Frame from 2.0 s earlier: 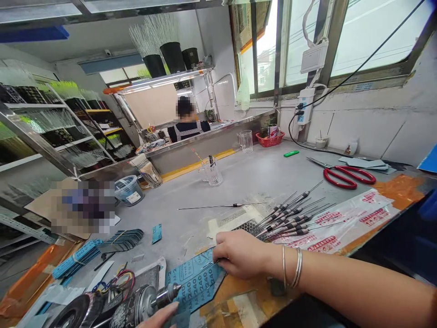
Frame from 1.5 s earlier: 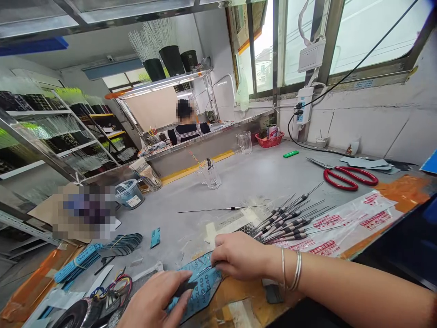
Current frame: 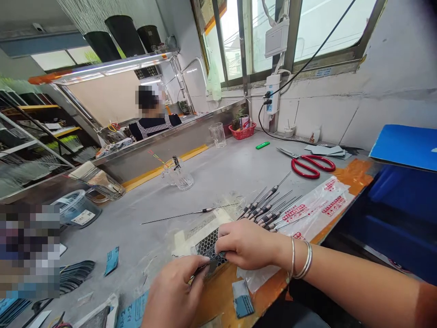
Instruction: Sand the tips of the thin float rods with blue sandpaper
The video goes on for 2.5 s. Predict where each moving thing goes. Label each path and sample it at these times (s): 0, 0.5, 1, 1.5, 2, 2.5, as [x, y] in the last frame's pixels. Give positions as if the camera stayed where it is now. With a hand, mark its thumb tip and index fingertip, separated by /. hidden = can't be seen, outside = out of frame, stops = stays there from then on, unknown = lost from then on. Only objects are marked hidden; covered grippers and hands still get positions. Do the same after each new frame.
thin float rod with dark banded body: [216, 258] [228, 247] [241, 238] stops
small folded blue sandpaper: [204, 267] [215, 256] [233, 245] [238, 241] [234, 243] [235, 245]
small folded blue-gray sandpaper: [222, 255] [239, 243] [251, 235] [252, 234] [250, 236] [253, 234]
left hand: [202, 269]/[209, 267] [217, 255]/[224, 254] [238, 243]/[246, 242] [240, 239]/[247, 250] [236, 244]/[243, 254] [235, 249]/[245, 253]
right hand: [228, 253]/[223, 256] [245, 241]/[234, 242] [256, 232]/[248, 237] [257, 232]/[249, 236] [255, 233]/[250, 238] [260, 232]/[251, 236]

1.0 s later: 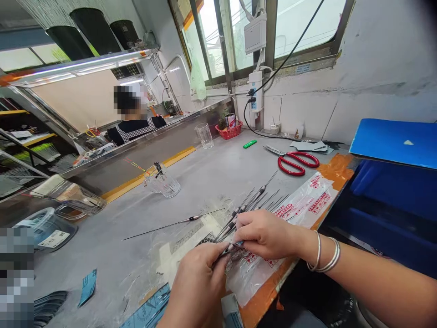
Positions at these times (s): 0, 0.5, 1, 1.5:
left hand: [225, 255]/[234, 253] [227, 251]/[235, 262] stops

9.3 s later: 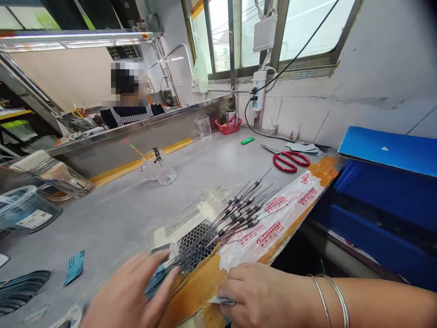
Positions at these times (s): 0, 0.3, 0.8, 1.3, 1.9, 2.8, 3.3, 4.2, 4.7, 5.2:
thin float rod with dark banded body: [213, 242] [219, 237] [228, 235] stops
small folded blue sandpaper: [156, 279] [210, 229] [214, 229] stops
wider folded blue sandpaper piece: [223, 300] [239, 244] [235, 217] [232, 218] [234, 217] stops
left hand: [172, 273]/[168, 256] [218, 242]/[218, 240] [223, 243]/[223, 237] [222, 244]/[225, 236] [223, 244]/[225, 236] [221, 244]/[225, 236] [222, 243]/[225, 235] [223, 242]/[226, 234] [222, 248]/[225, 237] [221, 248]/[224, 236]
right hand: [230, 321]/[240, 314] [246, 260]/[246, 260] [243, 228]/[243, 230] [240, 230]/[239, 233] [240, 231]/[242, 233] [242, 229]/[242, 233] [241, 230]/[242, 234] [241, 229]/[242, 234] [241, 229]/[236, 233] [241, 231]/[238, 235]

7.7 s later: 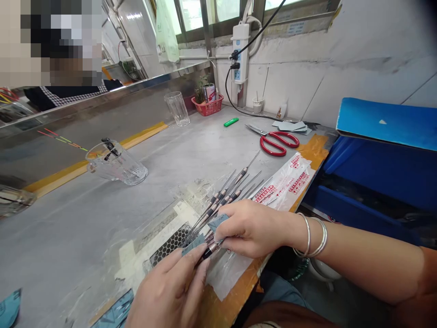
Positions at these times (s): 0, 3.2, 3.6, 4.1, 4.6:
thin float rod with dark banded body: hidden outside outside outside [150, 300]
small folded blue sandpaper: [194, 245] hidden outside outside hidden
small folded blue-gray sandpaper: hidden outside outside outside [166, 289]
wider folded blue sandpaper piece: [218, 222] hidden hidden hidden [213, 297]
right hand: [224, 239]/[223, 245] outside outside outside [177, 280]/[173, 283]

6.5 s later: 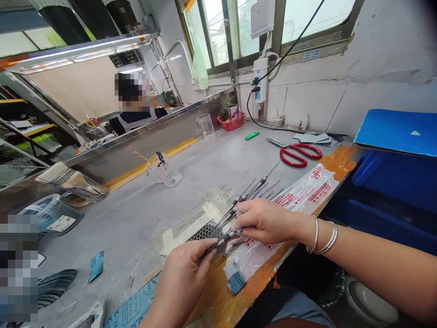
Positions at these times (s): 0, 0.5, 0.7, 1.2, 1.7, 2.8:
thin float rod with dark banded body: [225, 238] [236, 232] [236, 231] [229, 236] stops
small folded blue sandpaper: [208, 250] [230, 236] [230, 235] [212, 248] [222, 241] [215, 245]
left hand: [213, 249]/[223, 246] [231, 235]/[242, 241] [231, 235]/[241, 243] [212, 251]/[224, 243] [223, 244]/[237, 244] [219, 248]/[230, 241]

